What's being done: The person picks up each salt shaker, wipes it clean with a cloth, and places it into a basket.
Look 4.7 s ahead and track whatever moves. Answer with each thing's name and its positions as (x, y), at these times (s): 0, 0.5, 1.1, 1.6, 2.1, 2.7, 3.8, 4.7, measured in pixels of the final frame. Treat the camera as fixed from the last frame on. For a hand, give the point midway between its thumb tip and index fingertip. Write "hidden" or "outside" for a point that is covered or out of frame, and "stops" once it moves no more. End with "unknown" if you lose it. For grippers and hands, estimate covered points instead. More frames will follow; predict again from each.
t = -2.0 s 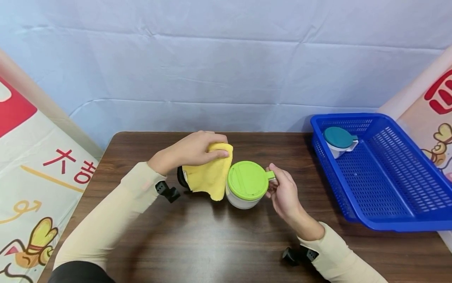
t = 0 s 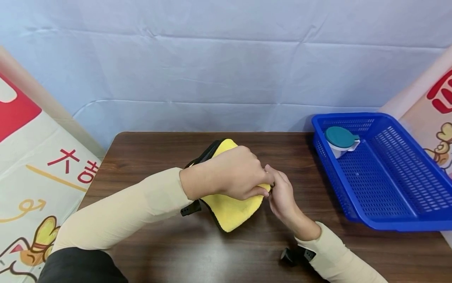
green-lidded salt shaker: hidden hidden hidden hidden (251, 194) (251, 191) (245, 187) (247, 184)
yellow cleaning cloth: (232, 197) (231, 196) (230, 197) (230, 196) (223, 189) (222, 185) (211, 163) (203, 162)
left hand: (268, 190) (269, 190) (266, 191) (266, 189) (262, 180) (255, 175) (243, 153) (228, 148)

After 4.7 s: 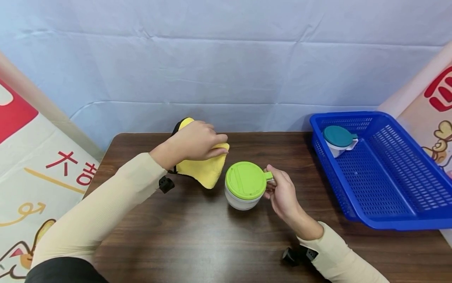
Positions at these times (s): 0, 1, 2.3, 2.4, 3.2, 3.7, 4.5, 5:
green-lidded salt shaker: (245, 185) (245, 185) (249, 193) (250, 198) (251, 201) (251, 202) (246, 193) (245, 189)
yellow cleaning cloth: (201, 163) (195, 161) (221, 184) (225, 186) (230, 188) (229, 188) (225, 180) (222, 174)
left hand: (226, 149) (219, 145) (256, 175) (260, 178) (262, 181) (263, 181) (257, 172) (252, 166)

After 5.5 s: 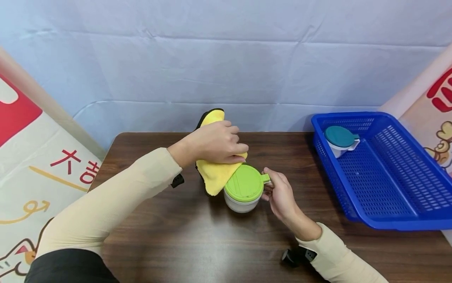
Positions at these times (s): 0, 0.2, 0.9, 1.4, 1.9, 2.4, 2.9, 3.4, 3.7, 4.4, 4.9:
green-lidded salt shaker: (244, 187) (243, 187) (245, 186) (245, 185) (246, 185) (251, 196) (252, 199) (253, 203) (252, 199) (247, 193) (245, 191)
yellow cleaning cloth: (218, 164) (209, 158) (206, 159) (201, 162) (205, 173) (221, 186) (230, 191) (230, 190) (229, 187) (225, 178) (222, 173)
left hand: (246, 154) (241, 151) (234, 149) (231, 151) (237, 162) (260, 177) (264, 184) (262, 183) (264, 180) (257, 169) (253, 165)

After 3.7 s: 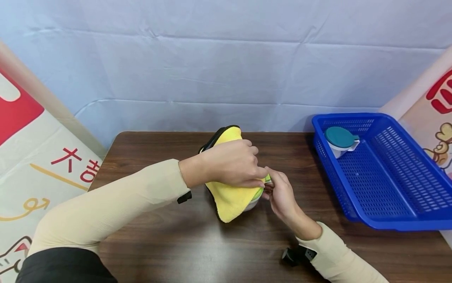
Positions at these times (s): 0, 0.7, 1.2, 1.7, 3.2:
green-lidded salt shaker: (253, 198) (248, 192) (246, 190) (244, 190) hidden
yellow cleaning cloth: (230, 186) (226, 177) (223, 172) (218, 164) hidden
left hand: (264, 179) (258, 168) (254, 164) (248, 156) unknown

